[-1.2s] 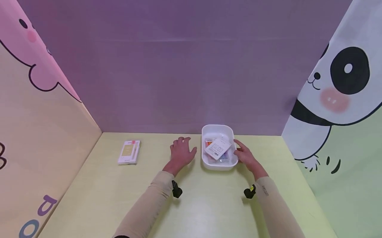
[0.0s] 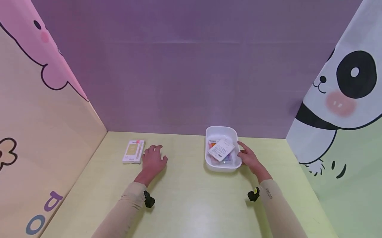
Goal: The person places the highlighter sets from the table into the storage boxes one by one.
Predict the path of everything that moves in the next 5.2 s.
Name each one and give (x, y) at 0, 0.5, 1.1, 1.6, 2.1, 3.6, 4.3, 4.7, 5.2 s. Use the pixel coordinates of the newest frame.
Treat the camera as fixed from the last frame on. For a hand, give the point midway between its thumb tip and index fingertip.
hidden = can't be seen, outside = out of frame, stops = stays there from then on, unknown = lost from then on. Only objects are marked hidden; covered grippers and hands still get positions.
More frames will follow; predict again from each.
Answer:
white and yellow highlighter box: (134, 151) (134, 151) (134, 151) (134, 151) (135, 151) (136, 150) (147, 143) (154, 143) (166, 140)
left hand: (159, 150) (146, 150) (138, 152) (135, 152) (132, 152) (133, 152) (143, 146) (150, 146) (161, 142)

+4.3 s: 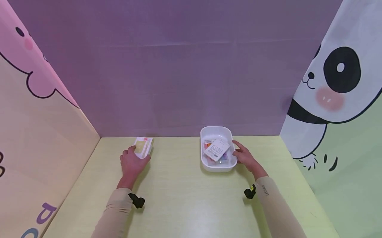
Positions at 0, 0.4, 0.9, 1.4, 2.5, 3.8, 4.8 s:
white and yellow highlighter box: (141, 147) (148, 147) (160, 143) (171, 139) (188, 136) (198, 136) (205, 136)
left hand: (138, 151) (144, 150) (156, 146) (165, 142) (182, 139) (191, 139) (198, 140)

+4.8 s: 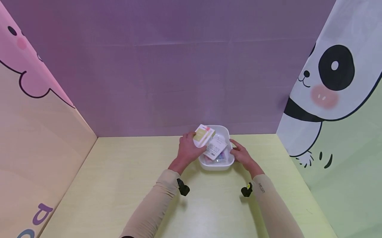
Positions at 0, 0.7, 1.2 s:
white and yellow highlighter box: (202, 136) (209, 137) (213, 139)
left hand: (195, 139) (200, 141) (204, 142)

